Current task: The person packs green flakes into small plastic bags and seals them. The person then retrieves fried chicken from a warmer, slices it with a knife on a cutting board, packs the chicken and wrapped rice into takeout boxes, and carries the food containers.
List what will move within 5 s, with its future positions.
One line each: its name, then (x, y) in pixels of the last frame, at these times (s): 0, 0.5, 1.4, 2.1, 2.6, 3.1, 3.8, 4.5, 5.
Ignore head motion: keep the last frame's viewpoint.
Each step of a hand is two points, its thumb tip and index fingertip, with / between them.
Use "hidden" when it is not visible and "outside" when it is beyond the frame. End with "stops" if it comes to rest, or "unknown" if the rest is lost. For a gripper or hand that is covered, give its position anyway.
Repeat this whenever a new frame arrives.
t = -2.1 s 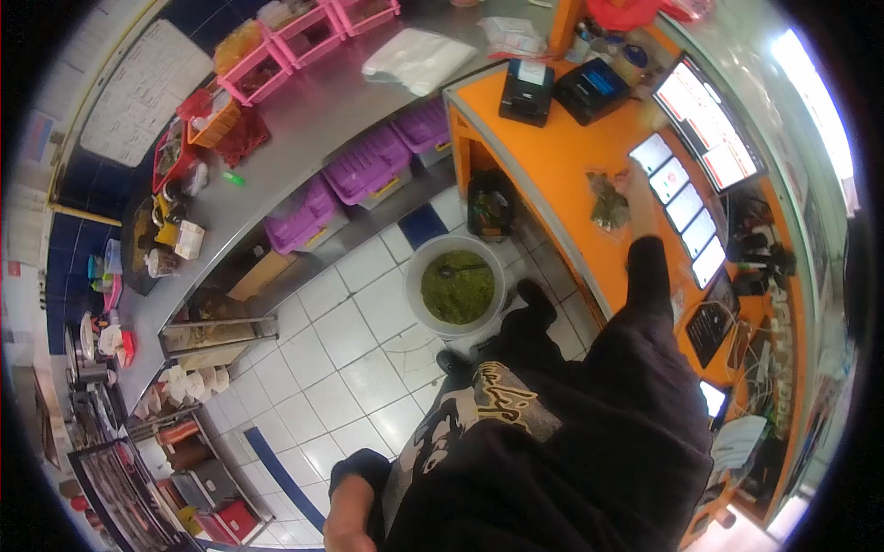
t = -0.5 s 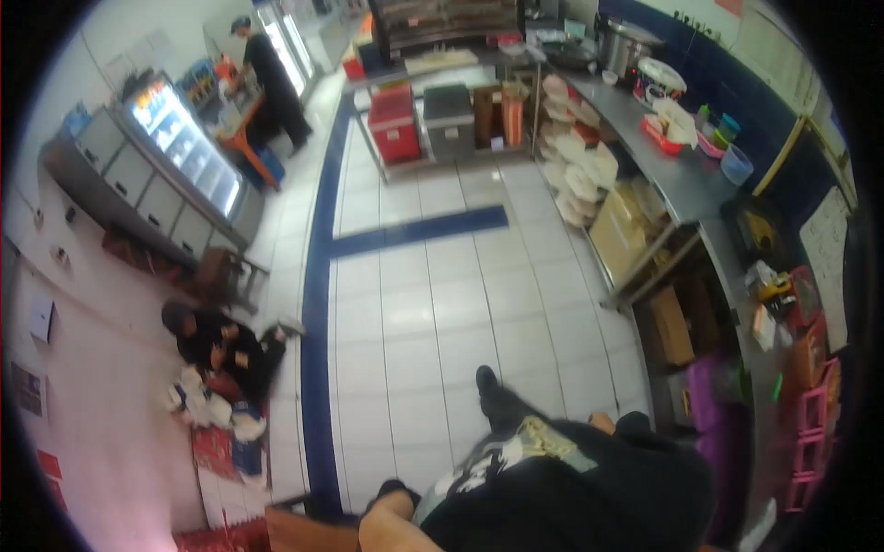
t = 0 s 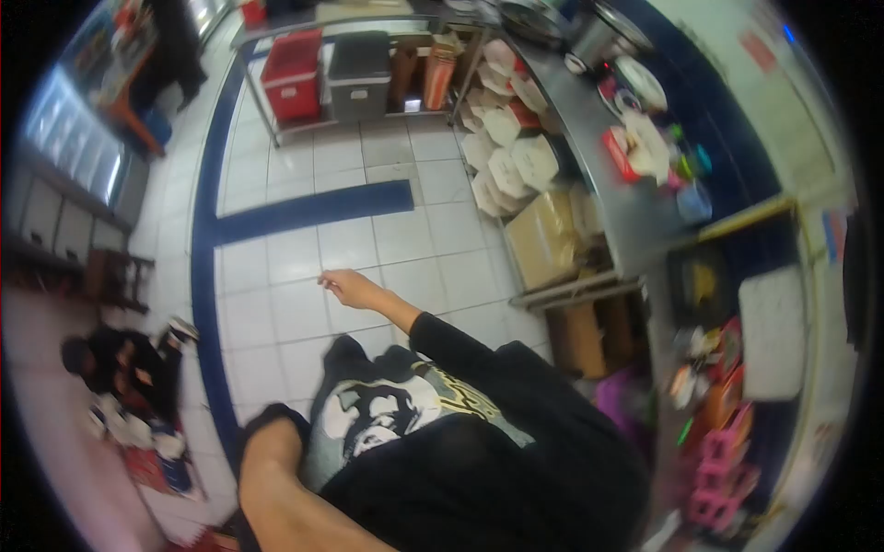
red and white takeout box: (253, 12) (253, 12) (253, 12) (253, 12) (253, 2) (256, 4) outside (505, 10) (563, 53)
left hand: outside outside outside outside (250, 5)/(244, 1) (247, 5)/(246, 1) (247, 2)/outside outside (469, 15)/(472, 6)
right hand: (338, 289)/(328, 281) (484, 216)/(487, 218) (455, 21)/(460, 11) outside (240, 2)/(242, 2) (244, 4)/(247, 4) outside (491, 7)/(488, 1) (567, 46)/(566, 42)

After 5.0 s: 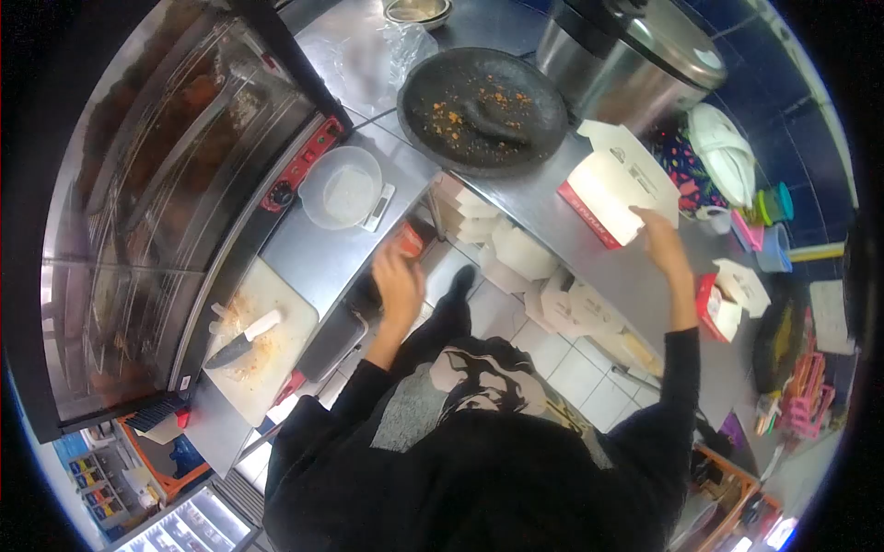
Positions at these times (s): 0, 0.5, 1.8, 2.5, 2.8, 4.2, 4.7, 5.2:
steel rice warmer lid: (666, 37) (640, 12) hidden hidden hidden (638, 14) stops
left hand: (413, 270)/(399, 244) (387, 245)/(368, 224) unknown
right hand: (643, 230)/(633, 212) outside unknown

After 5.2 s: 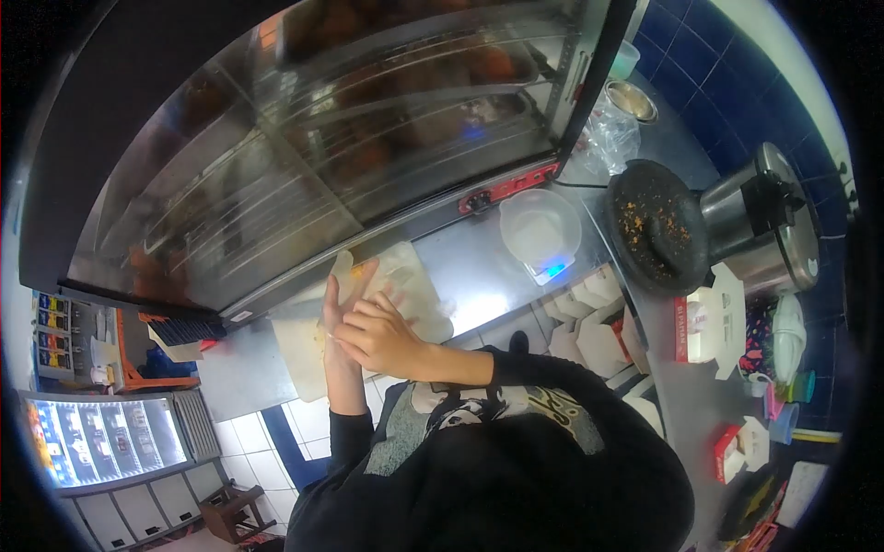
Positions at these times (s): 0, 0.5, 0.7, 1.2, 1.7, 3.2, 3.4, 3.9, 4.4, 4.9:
sliding glass warmer door: (414, 110) (425, 98) (413, 95) (244, 176) (244, 176) (244, 176) (244, 176) (244, 176) (240, 194) (250, 176)
small fried chicken piece: hidden hidden hidden (511, 56) (500, 66) (704, 348) stops
left hand: (331, 279)/(377, 262) (320, 278)/(339, 245) (328, 267)/(330, 221) (531, 69)/(503, 44) (493, 79)/(494, 49) (701, 332)/(703, 324) (702, 212)/(711, 194) (239, 166)/(193, 196) (136, 310)/(135, 312) (406, 139)/(404, 92)
right hand: (344, 345)/(343, 338) (504, 114)/(515, 74) (487, 90)/(503, 48) (459, 273)/(436, 249) (591, 272)/(593, 246) (665, 350)/(675, 335) (658, 307)/(660, 295) (573, 262)/(568, 254) (227, 254)/(193, 246) (213, 246)/(183, 233)

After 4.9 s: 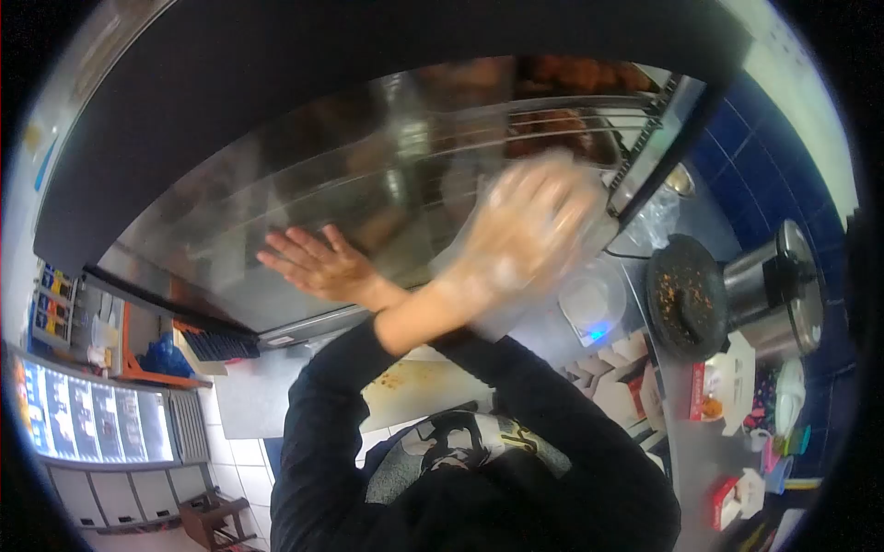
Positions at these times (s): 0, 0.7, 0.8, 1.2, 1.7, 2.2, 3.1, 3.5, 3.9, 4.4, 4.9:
white-handled knife: hidden hidden hidden hidden (432, 395) (406, 359) (379, 386) (376, 381) (359, 384) (369, 380) (369, 380)
sliding glass warmer door: (345, 207) (338, 275) stops
breaded chicken fillet: hidden hidden hidden (618, 74) (521, 200) (373, 377) stops
left hand: (564, 227)/(578, 187) (600, 71)/(590, 54) (604, 62)/(602, 46) (621, 56)/(622, 26) (483, 271)/(496, 265) (360, 390)/(353, 389) (350, 347)/(349, 340) (334, 342)/(332, 333) (332, 393)/(323, 388) (356, 385)/(346, 381) (364, 390)/(352, 386)
right hand: (290, 273)/(262, 254) (438, 367)/(432, 357) (436, 359)/(430, 351) (428, 364)/(421, 344) (464, 395)/(459, 382) (460, 381)/(461, 368) (409, 403)/(418, 392) (410, 398)/(418, 386) (406, 410)/(414, 398) (412, 412)/(421, 399) (412, 414)/(422, 402)

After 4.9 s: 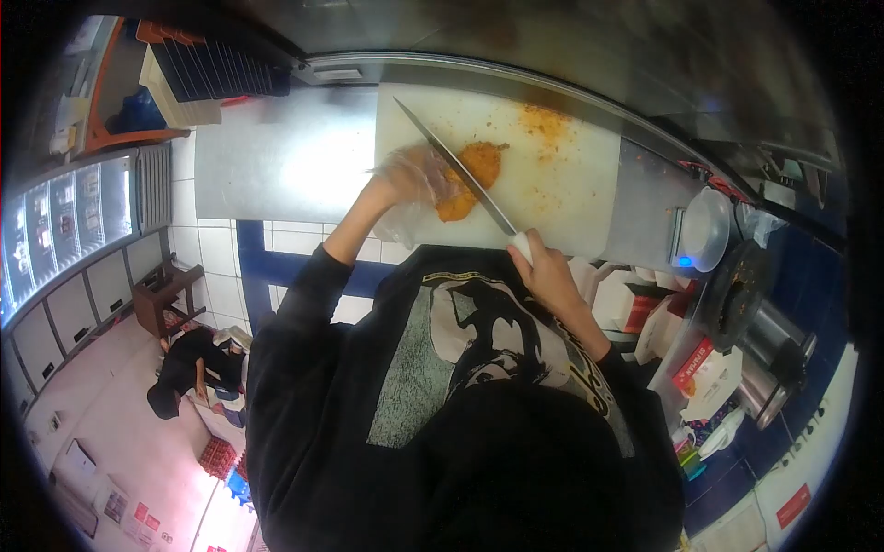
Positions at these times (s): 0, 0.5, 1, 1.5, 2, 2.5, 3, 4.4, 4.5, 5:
white-handled knife: (464, 177) (462, 179) (464, 179) (464, 201) (463, 198) (436, 206) (485, 181) (522, 130) (536, 137) (536, 137)
sliding glass warmer door: (566, 39) (566, 39) (566, 39) (566, 39) (566, 39) (566, 39) (566, 39) (566, 39) (566, 39) (734, 23)
sliding glass warmer door: (456, 25) (456, 25) (456, 25) (456, 25) (456, 25) (456, 25) (456, 25) (456, 25) (456, 25) outside
left hand: (454, 189)/(433, 175) (447, 185)/(436, 176) (395, 156)/(401, 159) (450, 118)/(441, 106) (458, 107)/(450, 100) (435, 131)/(422, 117) (479, 116)/(474, 110) (329, 150)/(312, 138) (316, 154)/(297, 145) (276, 98)/(242, 91)
right hand: (510, 250)/(524, 237) (510, 250)/(525, 238) (511, 251)/(526, 241) (502, 255)/(518, 244) (494, 246)/(509, 236) (476, 261)/(493, 251) (524, 233)/(541, 222) (571, 139)/(579, 121) (548, 85)/(554, 55) (602, 7)/outside

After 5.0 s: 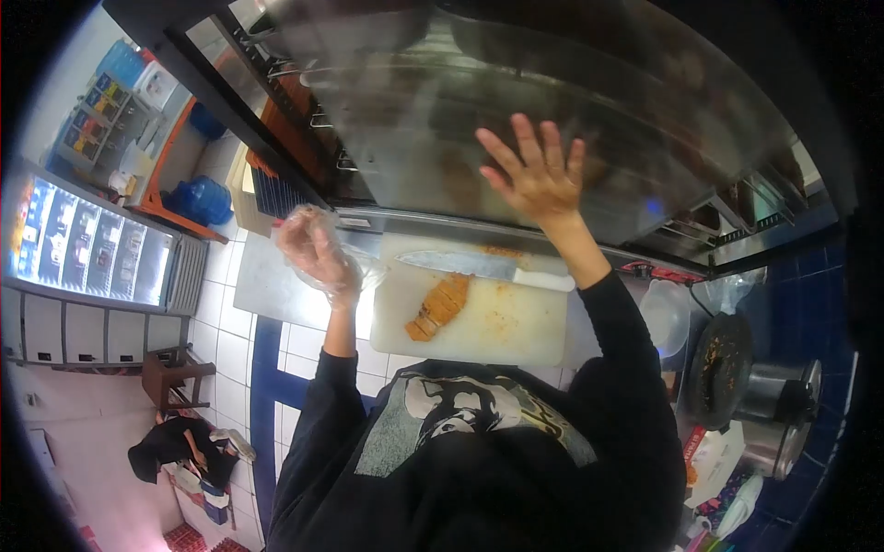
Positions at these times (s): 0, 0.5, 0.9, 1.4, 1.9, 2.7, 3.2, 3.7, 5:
sliding glass warmer door: (580, 131) (674, 150) (712, 173) (684, 175) stops
sliding glass warmer door: (463, 117) (635, 141) (694, 165) (671, 165) stops
handful of crispy fried chicken bits: hidden hidden hidden hidden hidden (540, 11) (596, 80) (683, 334) (674, 332)
left hand: (320, 226)/(303, 217) (468, 23)/outside (542, 13)/outside (531, 5)/outside outside (545, 13)/(580, 15) (618, 145)/(648, 155) (677, 340)/(685, 334) outside
right hand: (480, 168)/(475, 133) (630, 201)/(646, 174) (680, 218)/(698, 198) (668, 311)/(693, 292) (646, 379)/(672, 369) (640, 384)/(668, 375) (636, 388)/(664, 378) (631, 431)/(660, 430) (636, 401)/(661, 390)

